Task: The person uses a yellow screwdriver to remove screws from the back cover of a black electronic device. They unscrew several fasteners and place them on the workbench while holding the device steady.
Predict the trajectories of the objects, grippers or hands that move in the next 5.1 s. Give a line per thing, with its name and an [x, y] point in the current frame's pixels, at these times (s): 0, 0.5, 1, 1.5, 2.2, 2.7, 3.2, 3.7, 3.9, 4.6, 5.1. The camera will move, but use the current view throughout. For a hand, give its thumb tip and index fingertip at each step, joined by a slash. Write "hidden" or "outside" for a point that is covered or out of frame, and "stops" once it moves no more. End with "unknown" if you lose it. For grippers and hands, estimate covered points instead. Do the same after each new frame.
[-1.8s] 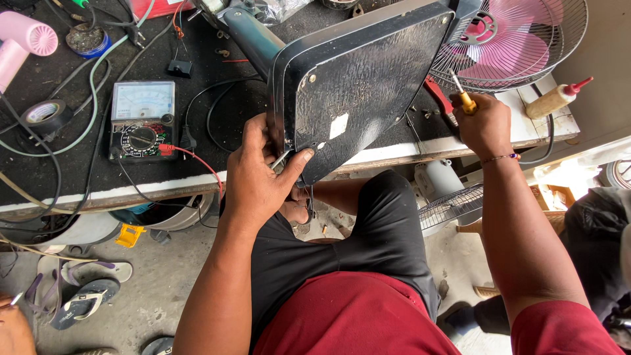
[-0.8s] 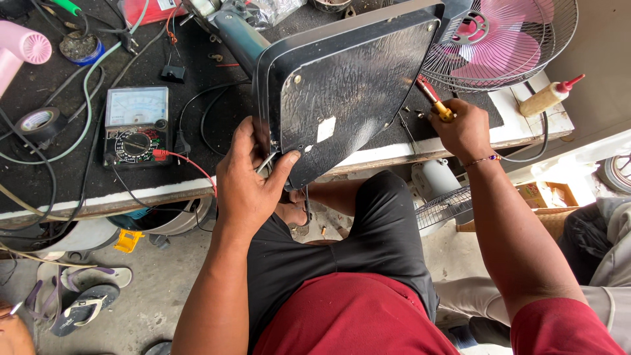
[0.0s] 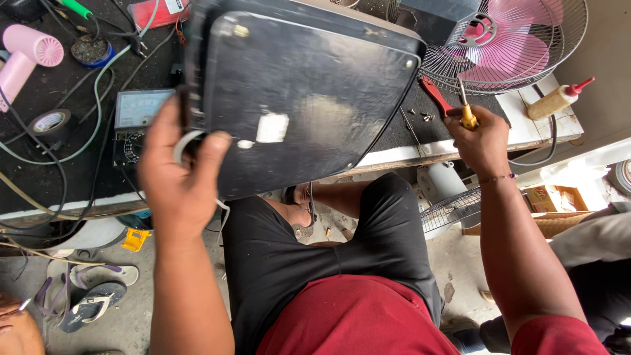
black fan base with stand column: [301, 97] [179, 71] [187, 69] [212, 78] [233, 66] [256, 52] [330, 68] [359, 91] [361, 89] stops
yellow-handled screwdriver: [467, 114] [454, 127] [470, 146] [513, 125] [509, 124] [541, 149] [473, 159] [392, 172] [385, 170] [359, 181] [360, 181]
left hand: [221, 135]/[182, 91] [61, 115]/[45, 85] [69, 112]/[53, 81] [103, 117]/[80, 82] [86, 73]/[62, 46] [128, 39]/[95, 9] [274, 134]/[232, 101] [314, 152]/[271, 122] [323, 159]/[270, 120] [319, 186]/[296, 157] [319, 186]/[300, 161]
right hand: [447, 119]/[449, 116] [425, 130]/[421, 124] [448, 145]/[448, 140] [508, 127]/[508, 120] [507, 128]/[509, 122] [524, 126]/[517, 137] [433, 154]/[431, 152] [360, 179]/[360, 172] [352, 179]/[352, 172] [331, 183]/[332, 177] [330, 181]/[333, 178]

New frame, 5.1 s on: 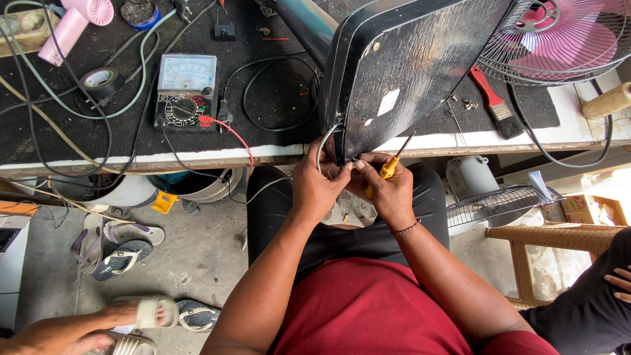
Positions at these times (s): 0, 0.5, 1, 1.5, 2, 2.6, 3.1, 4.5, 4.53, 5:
black fan base with stand column: [404, 67] [406, 69] [406, 67] [404, 76] stops
yellow-handled screwdriver: [390, 166] [391, 162] [399, 163] [381, 192] [378, 194] [378, 195] [380, 196] stops
right hand: [359, 163]/[363, 161] [354, 164]/[367, 169] [368, 162]/[376, 171] [382, 209]/[378, 186] [376, 211]/[373, 188] [374, 211]/[369, 191] [379, 212]/[381, 201] [389, 196]/[384, 201] [390, 196]/[381, 204] [387, 195]/[383, 194]

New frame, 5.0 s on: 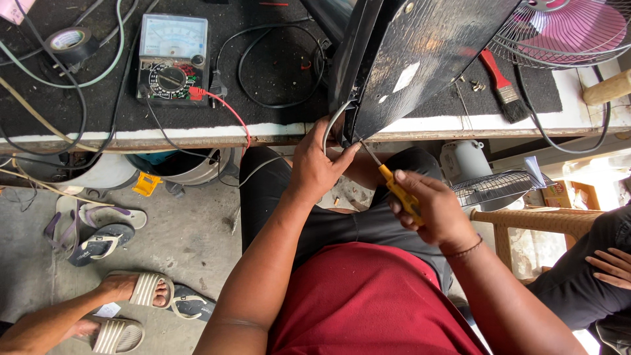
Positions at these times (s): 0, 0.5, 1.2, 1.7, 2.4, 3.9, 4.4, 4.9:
right hand: [393, 180]/[388, 179] [393, 182]/[401, 176] [399, 181]/[405, 166] [398, 182]/[406, 167] [398, 176]/[393, 176] [388, 183]/[392, 173] [373, 183]/[375, 168] [376, 172]/[373, 161]

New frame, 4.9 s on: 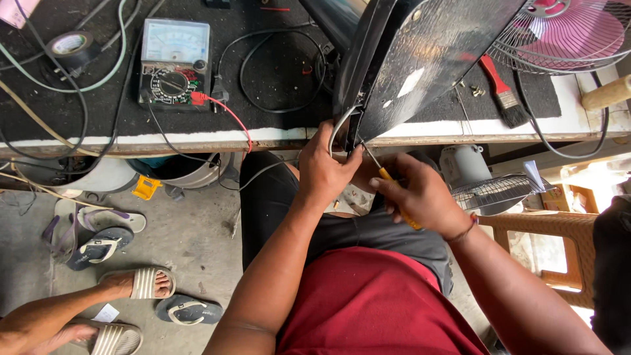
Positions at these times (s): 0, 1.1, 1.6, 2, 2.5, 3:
black fan base with stand column: [420, 55] [423, 57] [439, 48] [430, 49] [422, 55] [512, 41]
yellow-handled screwdriver: [385, 176] [404, 199] [548, 68] [480, 26] outside [601, 51]
left hand: [359, 149]/[342, 133] [362, 149]/[342, 129] [357, 120]/[340, 118] [315, 53]/[316, 60] outside outside
right hand: [378, 179]/[375, 168] [378, 169]/[376, 181] [451, 82]/outside [406, 93]/outside [423, 74]/outside [504, 77]/outside

